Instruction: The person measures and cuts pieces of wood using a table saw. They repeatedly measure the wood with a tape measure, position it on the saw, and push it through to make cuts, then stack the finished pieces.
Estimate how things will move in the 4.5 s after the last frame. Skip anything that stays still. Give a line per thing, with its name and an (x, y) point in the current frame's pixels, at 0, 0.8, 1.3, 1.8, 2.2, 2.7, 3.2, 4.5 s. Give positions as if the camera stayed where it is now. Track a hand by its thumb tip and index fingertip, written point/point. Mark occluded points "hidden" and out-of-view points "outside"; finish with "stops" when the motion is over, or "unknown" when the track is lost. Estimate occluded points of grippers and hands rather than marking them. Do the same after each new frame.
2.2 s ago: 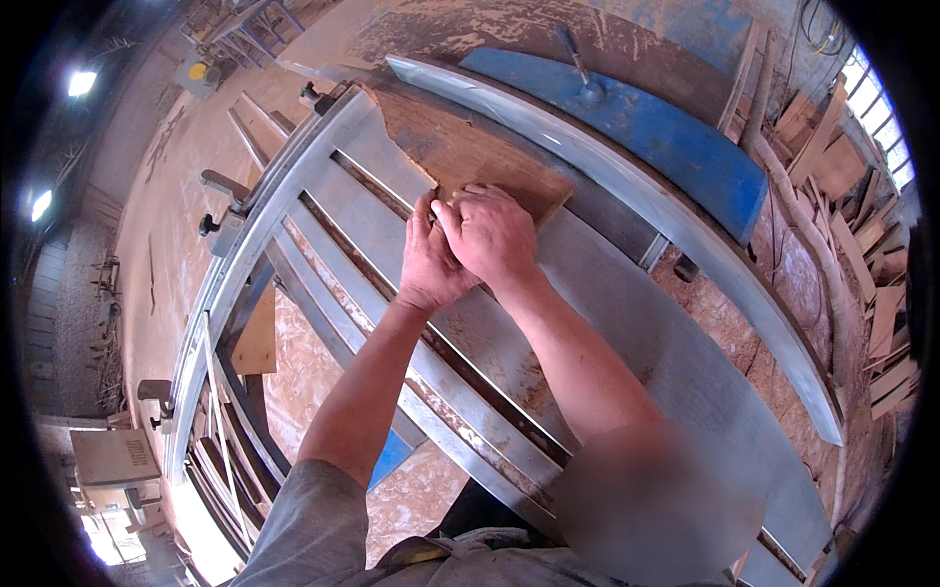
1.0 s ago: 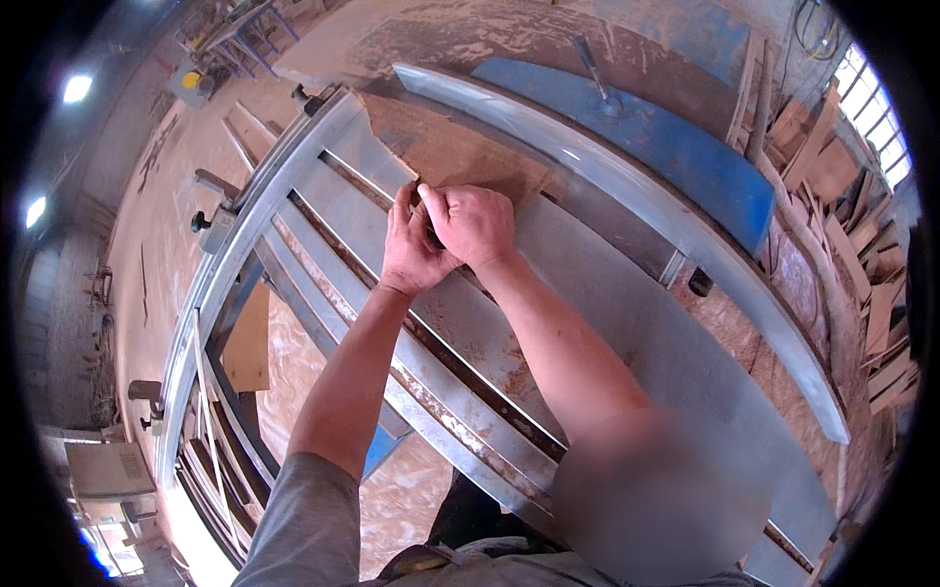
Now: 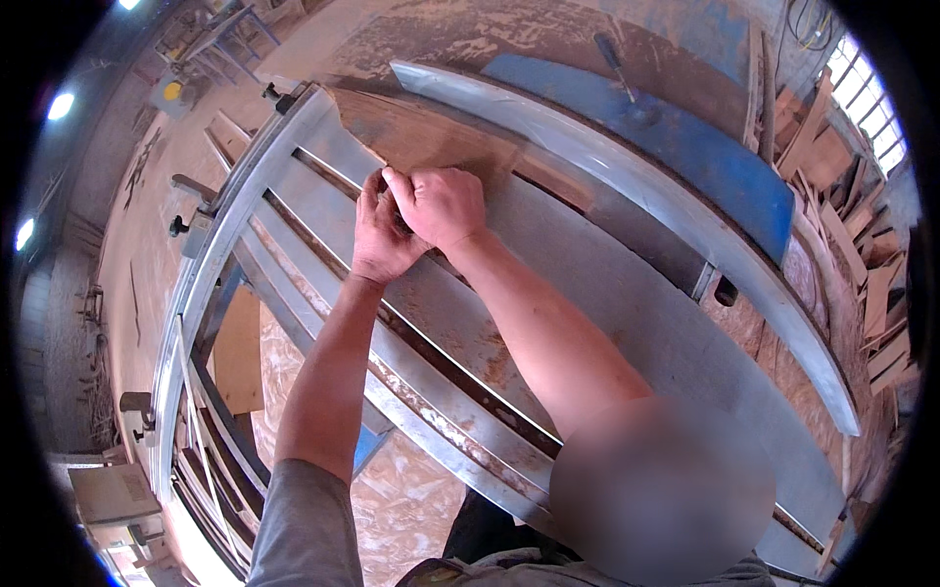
notched wooden board: (423, 141) (426, 138) (427, 137) (425, 135) (423, 134) (402, 203) (392, 322) (384, 316)
long rough wood strip: hidden hidden hidden hidden hidden (422, 129) (422, 129) (184, 257)
metal sliding saw table: (463, 349) (462, 352) (468, 351) (470, 354) (469, 357) (579, 483) stops
left hand: (443, 234)/(405, 175) (442, 230)/(410, 177) (442, 229)/(412, 175) (444, 225)/(411, 171) (442, 222)/(410, 167) (420, 303)/(388, 250) (278, 302)/(273, 282) (203, 299)/(236, 308)
right hand: (388, 172)/(412, 195) (389, 170)/(411, 192) (388, 168)/(413, 189) (385, 165)/(415, 185) (389, 162)/(420, 182) (379, 271)/(399, 277) (528, 430)/(525, 428) (438, 414)/(502, 370)

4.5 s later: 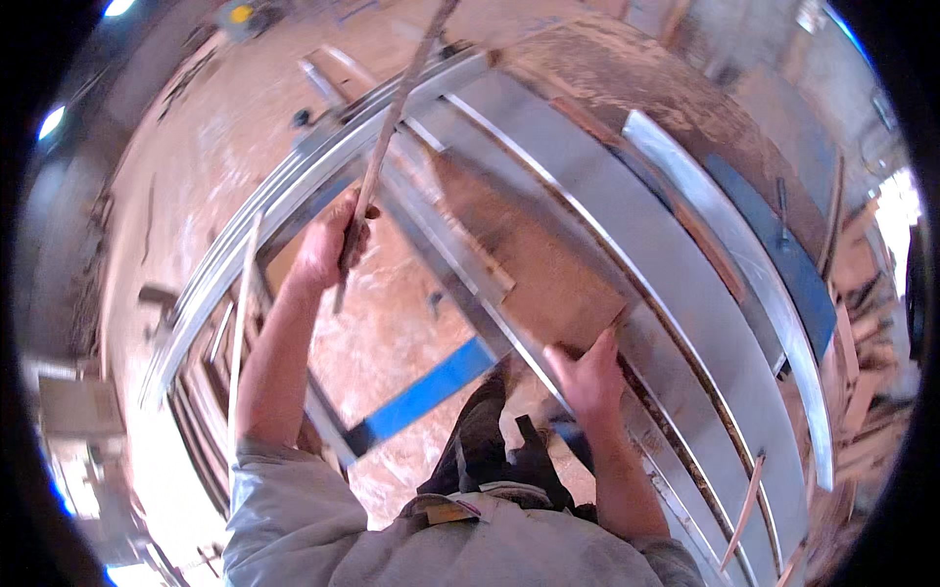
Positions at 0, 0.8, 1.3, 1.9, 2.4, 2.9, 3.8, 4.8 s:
notched wooden board: (532, 261) (531, 286) (540, 272) (490, 314) (362, 474) outside outside outside
long rough wood strip: (386, 139) (463, 363) (640, 409) (642, 397) (638, 386) (398, 475) (358, 570) (334, 543)
left hand: (350, 193)/(374, 215) (478, 429)/(469, 382) (582, 339)/(540, 266) (455, 334)/(467, 334) (378, 475)/(425, 454) outside outside outside
right hand: (554, 354)/(607, 329) (523, 490)/(524, 488) (619, 499)/(614, 498) (630, 482)/(623, 486) (625, 496)/(620, 501) (486, 561)/(492, 566) (408, 575)/(406, 570) (357, 551)/(367, 555)

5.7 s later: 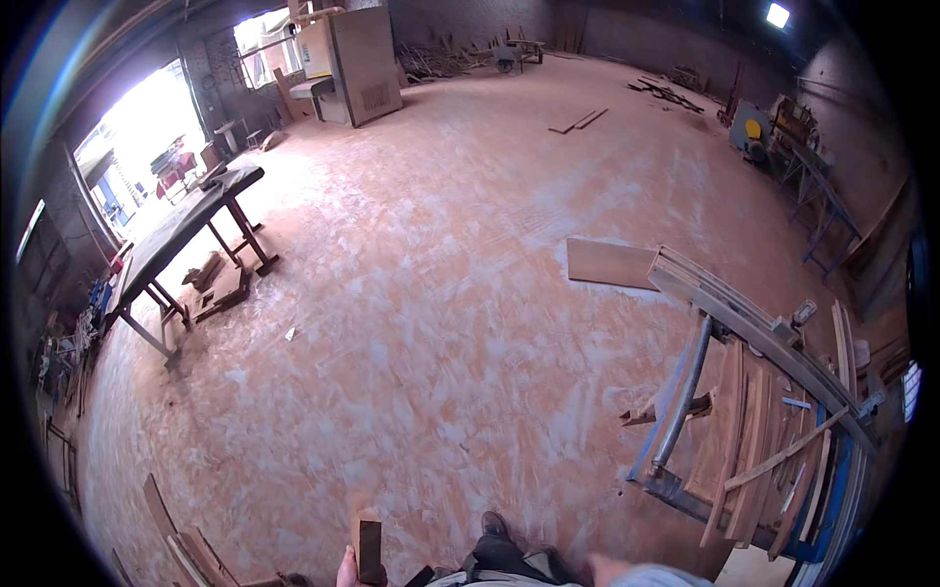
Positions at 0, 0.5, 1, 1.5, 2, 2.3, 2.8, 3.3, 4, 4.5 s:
notched wooden board: (366, 540) (358, 535) (417, 549) outside hidden hidden hidden hidden hidden hidden
left hand: (354, 540)/(364, 546) (339, 544)/(361, 547) outside/(390, 566) outside unknown
right hand: (557, 499)/(556, 505) (491, 388)/(483, 376) outside unknown

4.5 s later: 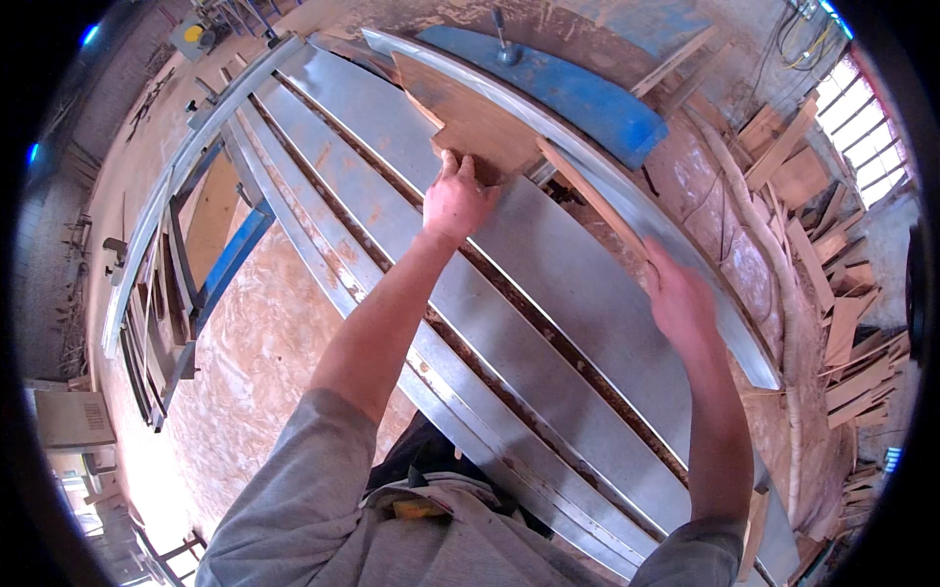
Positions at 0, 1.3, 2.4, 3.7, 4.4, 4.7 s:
notched wooden board: (470, 122) (435, 100) (421, 89) (403, 80) (394, 77) (390, 74)
wooden push stick: (596, 203) (529, 140) (501, 120) (467, 96) (450, 85) (444, 82)
metal sliding saw table: (463, 308) (421, 265) (411, 246) (401, 227) (395, 220) (392, 217)
left hand: (492, 191)/(466, 156) (448, 156)/(425, 127) (429, 140)/(411, 117) (408, 124)/(391, 104) (398, 116)/(382, 100) (393, 113)/(378, 96)
right hand: (649, 269)/(648, 240) (595, 199)/(596, 176) (566, 170)/(567, 151) (528, 130)/(530, 117) (509, 114)/(513, 103) (503, 107)/(506, 98)

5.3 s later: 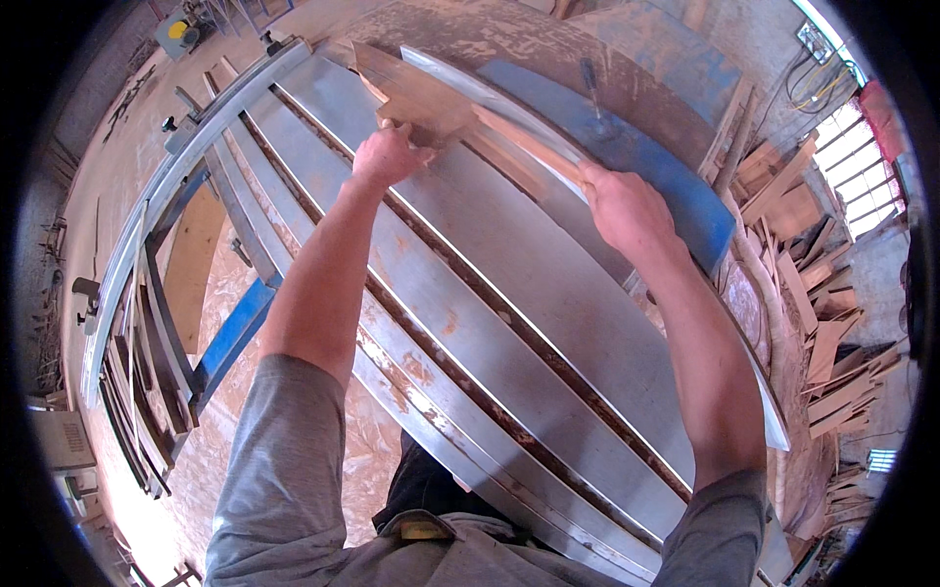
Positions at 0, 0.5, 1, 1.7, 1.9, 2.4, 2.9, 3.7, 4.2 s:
notched wooden board: (414, 100) (398, 91) (358, 84) (291, 88) (285, 110) (283, 126) (283, 126) (283, 126) hidden
wooden push stick: (530, 144) (505, 128) (433, 79) (443, 235) (454, 264) (477, 317) (497, 329) (640, 493) (657, 518)
pointed wooden plank: hidden hidden (363, 54) (344, 44) (344, 44) (353, 50) (331, 32) (385, 370) (525, 441)
metal sliding saw table: (433, 288) (423, 275) (391, 244) (607, 426) stops
left hand: (430, 154)/(407, 131) (415, 141)/(396, 121) (388, 128)/(373, 111) (309, 121)/(293, 114) (291, 144)/(274, 132) (347, 37)/(327, 51) (320, 16)/(331, 20) (372, 279)/(402, 269) (533, 380)/(548, 368)
right hand: (593, 189)/(589, 175) (567, 167)/(564, 150) (478, 98)/(480, 89) (492, 314)/(501, 310) (498, 357)/(507, 343) (497, 387)/(512, 393) (511, 399)/(528, 393) (610, 525)/(622, 520) (632, 544)/(644, 536)

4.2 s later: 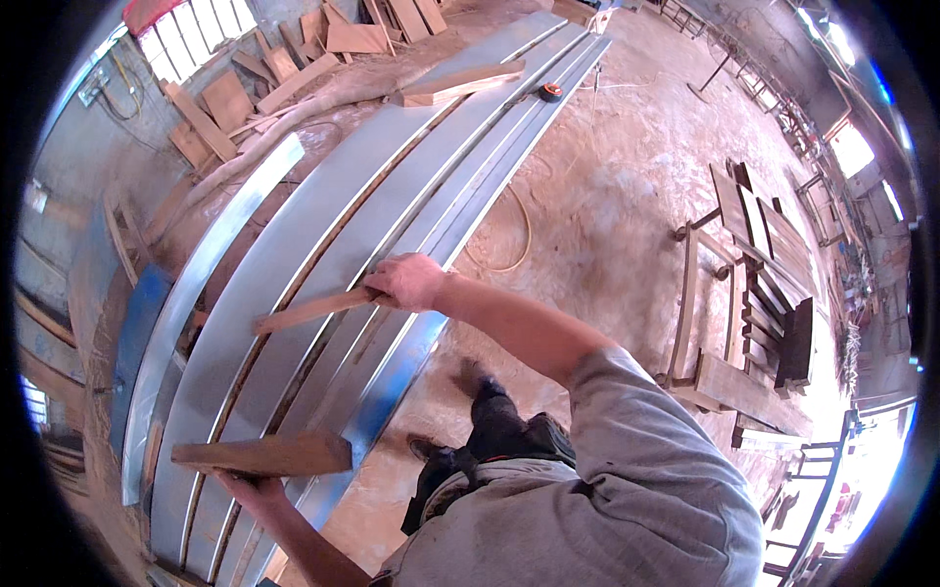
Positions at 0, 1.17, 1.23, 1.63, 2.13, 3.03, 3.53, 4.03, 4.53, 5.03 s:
wooden push stick: (316, 308) (353, 283) stops
pointed wooden plank: (264, 455) (414, 212) stops
orange and black tape measure: (549, 91) (560, 118) (555, 129) (515, 225) (463, 240) (315, 250) (323, 248) (318, 238) (320, 235) (428, 227)
left hand: (210, 463)/(222, 440) (490, 193)/(486, 201) (523, 183)/(513, 188) (511, 234)/(495, 226) (465, 258)/(452, 234) (324, 252)/(314, 258) (333, 249)/(320, 255) (328, 240)/(316, 246) (327, 246)/(314, 251) (443, 240)/(420, 234)
right hand: (379, 303)/(372, 290) (553, 110)/(543, 95) (557, 143)/(542, 121) (529, 223)/(506, 211) (493, 228)/(482, 225) (514, 159)/(512, 164) (515, 159)/(512, 164) (508, 153)/(508, 159) (506, 154)/(506, 159) (492, 209)/(486, 212)

